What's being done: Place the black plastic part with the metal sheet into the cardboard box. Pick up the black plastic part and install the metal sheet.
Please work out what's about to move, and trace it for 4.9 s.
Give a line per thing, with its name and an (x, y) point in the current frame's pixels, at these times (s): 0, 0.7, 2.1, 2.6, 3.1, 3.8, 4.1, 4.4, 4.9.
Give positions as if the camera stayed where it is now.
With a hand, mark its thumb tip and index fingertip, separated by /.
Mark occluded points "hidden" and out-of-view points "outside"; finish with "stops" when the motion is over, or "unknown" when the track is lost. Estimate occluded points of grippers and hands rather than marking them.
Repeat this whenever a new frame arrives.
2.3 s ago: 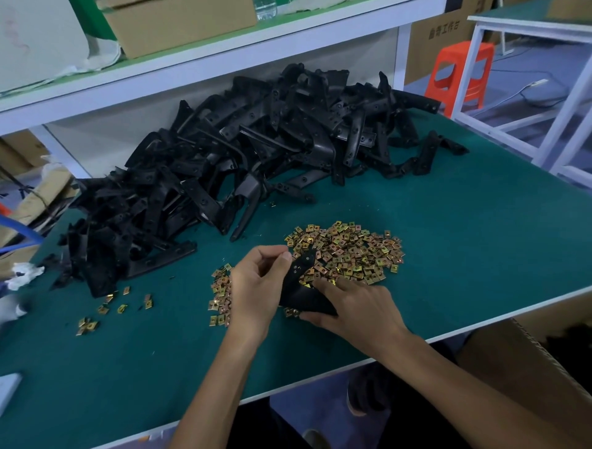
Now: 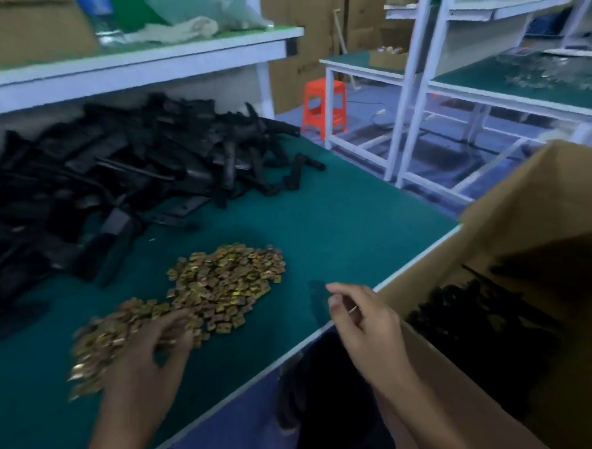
black angled plastic part: (117, 233) (108, 232) (213, 271) (217, 272) (207, 282) (207, 281) (210, 277) (219, 272) (218, 274)
small brass metal clip: hidden hidden hidden (160, 299) (162, 288) (167, 295) (171, 290) (185, 283) (185, 286)

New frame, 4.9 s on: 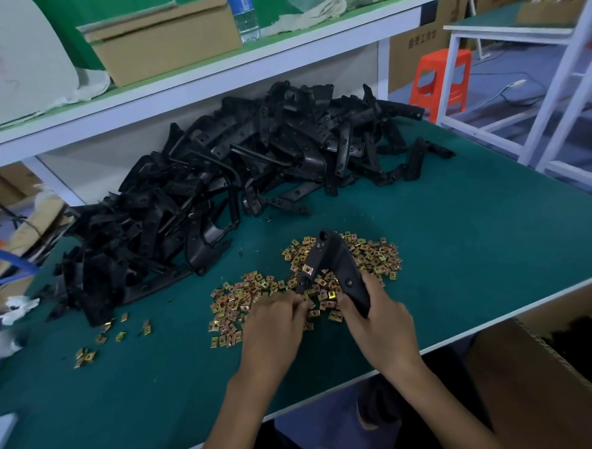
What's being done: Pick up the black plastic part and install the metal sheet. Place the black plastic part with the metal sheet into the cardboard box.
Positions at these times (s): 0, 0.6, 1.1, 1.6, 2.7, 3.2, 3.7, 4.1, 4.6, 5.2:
black angled plastic part: (338, 262) (328, 268) (324, 271) (321, 272) (484, 397) outside hidden hidden hidden hidden
black angled plastic part: (203, 247) (203, 247) (203, 247) (203, 247) (203, 247) (203, 247) (203, 247) (203, 247) (197, 232) (331, 309)
small brass metal clip: (308, 269) (301, 278) (297, 284) (296, 286) hidden hidden hidden hidden hidden hidden
small brass metal clip: hidden (293, 251) (298, 251) (298, 251) (547, 352) hidden hidden hidden hidden hidden
left hand: (307, 299)/(304, 307) (287, 260)/(291, 246) (289, 256)/(299, 241) (296, 254)/(297, 237) (532, 370)/(549, 334) (591, 413)/outside (417, 323)/(429, 315) (253, 269)/(251, 259) (181, 243)/(180, 247) (295, 313)/(324, 321)
right hand: (340, 294)/(349, 279) (336, 301)/(344, 281) (336, 304)/(341, 278) (331, 303)/(338, 272) (484, 407)/(477, 394) outside (447, 325)/(430, 318) (332, 311)/(325, 304) (336, 319)/(329, 310) (342, 321)/(347, 276)

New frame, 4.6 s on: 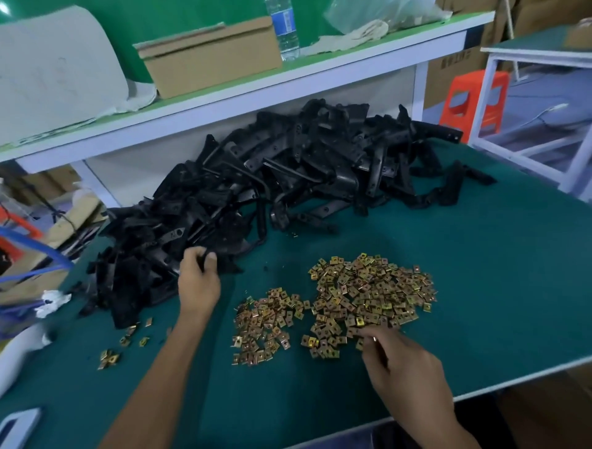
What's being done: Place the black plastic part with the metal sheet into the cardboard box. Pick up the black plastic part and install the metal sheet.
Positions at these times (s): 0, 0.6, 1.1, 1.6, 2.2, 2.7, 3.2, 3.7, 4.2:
black angled plastic part: (225, 243) (361, 340) (352, 326) (339, 334) (333, 342) (331, 343) (318, 346) (319, 349) (322, 350)
small brass metal clip: hidden hidden hidden hidden (305, 319) (296, 317) (282, 322) (284, 334) (288, 334)
left hand: (209, 254)/(207, 258) (328, 344)/(359, 357) (246, 300)/(247, 299) (262, 292)/(266, 292) (301, 318)/(311, 311) (294, 323)/(296, 309) (281, 327)/(282, 311) (286, 336)/(284, 324) (286, 336)/(292, 326)
right hand: (364, 350)/(357, 339) (371, 354)/(379, 305) (371, 362)/(378, 343) (365, 374)/(370, 352) (365, 381)/(369, 364) (333, 370)/(354, 338) (333, 369)/(352, 343) (331, 372)/(348, 347) (334, 372)/(351, 349)

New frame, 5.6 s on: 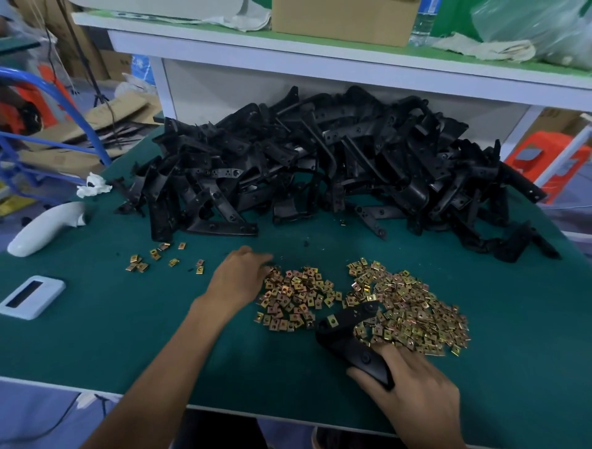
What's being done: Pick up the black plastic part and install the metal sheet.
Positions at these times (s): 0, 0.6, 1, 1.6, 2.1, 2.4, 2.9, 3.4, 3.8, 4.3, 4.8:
black angled plastic part: (348, 343) (349, 341) (342, 346) (344, 347) (347, 349) (350, 349) (347, 348) (347, 349) (350, 348) (356, 340) (459, 409)
small brass metal clip: (332, 321) (333, 319) (326, 327) (323, 331) (323, 331) (324, 331) (324, 332) (324, 333) (326, 327) (336, 318) (445, 361)
small brass metal clip: hidden hidden (319, 286) (341, 301) (350, 305) (349, 311) (346, 307) (348, 309) (350, 319) (361, 309) (480, 379)
left hand: (264, 262)/(270, 252) (264, 267)/(267, 267) (316, 291)/(323, 283) (337, 300)/(344, 294) (349, 307)/(352, 301) (357, 332)/(354, 306) (343, 310)/(348, 304) (345, 309)/(353, 304) (359, 326)/(356, 307) (343, 335)/(338, 309) (446, 380)/(456, 357)
right hand: (354, 366)/(373, 355) (354, 367)/(374, 354) (350, 372)/(370, 359) (348, 374)/(370, 362) (348, 374)/(370, 363) (351, 373)/(370, 363) (349, 373)/(369, 364) (348, 374)/(369, 363) (350, 373)/(372, 366) (359, 366)/(378, 352) (434, 444)/(468, 422)

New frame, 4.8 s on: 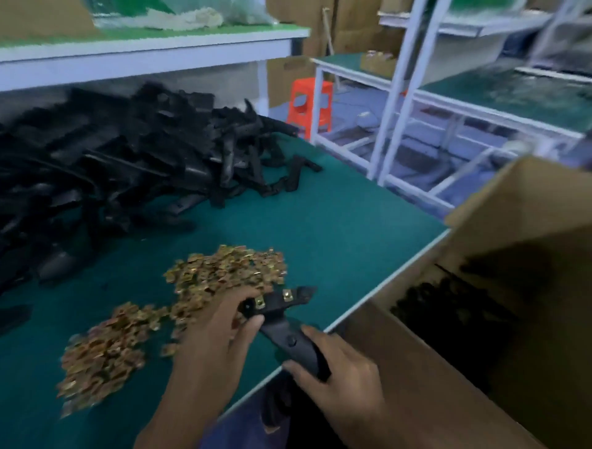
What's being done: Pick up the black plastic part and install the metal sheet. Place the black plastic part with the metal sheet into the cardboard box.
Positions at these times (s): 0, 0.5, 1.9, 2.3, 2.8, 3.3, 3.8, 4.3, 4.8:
black angled plastic part: (285, 329) (497, 336) hidden hidden hidden hidden hidden hidden hidden
black angled plastic part: (57, 262) hidden (47, 253) outside (175, 340) (182, 341) (184, 337) (181, 343) (168, 350)
small brass metal clip: (260, 302) (503, 302) hidden hidden hidden hidden hidden hidden hidden
small brass metal clip: (288, 295) (532, 321) hidden hidden hidden hidden hidden hidden hidden
small brass metal clip: hidden hidden hidden hidden hidden hidden (145, 301) (119, 320) (135, 331)
left hand: (258, 319)/(260, 295) (367, 368)/(387, 334) (71, 275)/(63, 274) outside (132, 336)/(147, 335) (170, 305)/(171, 294) (141, 296)/(139, 291) (115, 323)/(122, 314) (130, 334)/(137, 329)
right hand: (287, 367)/(302, 329) (471, 371)/(510, 350) (224, 330)/(222, 325) (224, 334)/(225, 313) (222, 359)/(219, 324) (223, 359)/(218, 326) (221, 357)/(222, 325) (218, 360)/(220, 326) (202, 370)/(217, 338)

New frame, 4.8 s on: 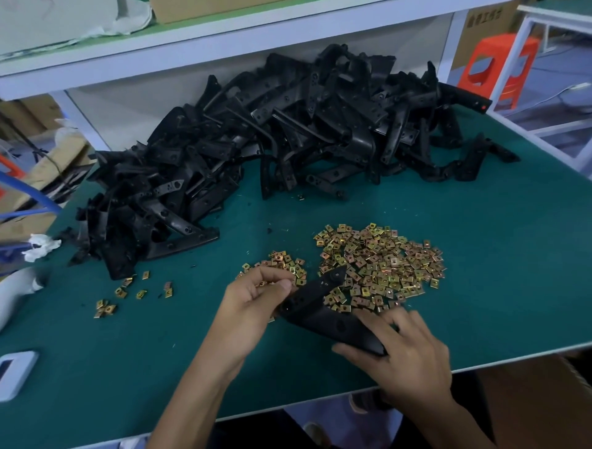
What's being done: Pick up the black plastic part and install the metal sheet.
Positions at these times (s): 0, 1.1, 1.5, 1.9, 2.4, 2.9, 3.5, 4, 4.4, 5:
black angled plastic part: (319, 313) (327, 313) (327, 314) (326, 309) (326, 309) (326, 312) (327, 314) (329, 318) stops
small brass metal clip: (290, 282) (294, 291) (299, 299) (301, 288) (301, 288) (300, 294) (298, 298) hidden hidden hidden
small brass metal clip: hidden hidden hidden hidden (248, 257) (316, 262) (322, 270) (325, 276) (319, 279) (320, 284)
left hand: (286, 284)/(293, 281) (305, 299)/(298, 284) (311, 310)/(302, 287) (249, 261)/(245, 264) (245, 249)/(246, 245) (311, 265)/(321, 258) (315, 272)/(326, 267) (316, 278)/(331, 273) (314, 280)/(322, 269) (325, 290)/(332, 273)
right hand: (340, 342)/(353, 316) (342, 339)/(355, 321) (342, 339)/(355, 321) (341, 336)/(357, 323) (343, 336)/(359, 321) (340, 339)/(357, 322) (340, 340)/(358, 323) (340, 342)/(358, 326) stops

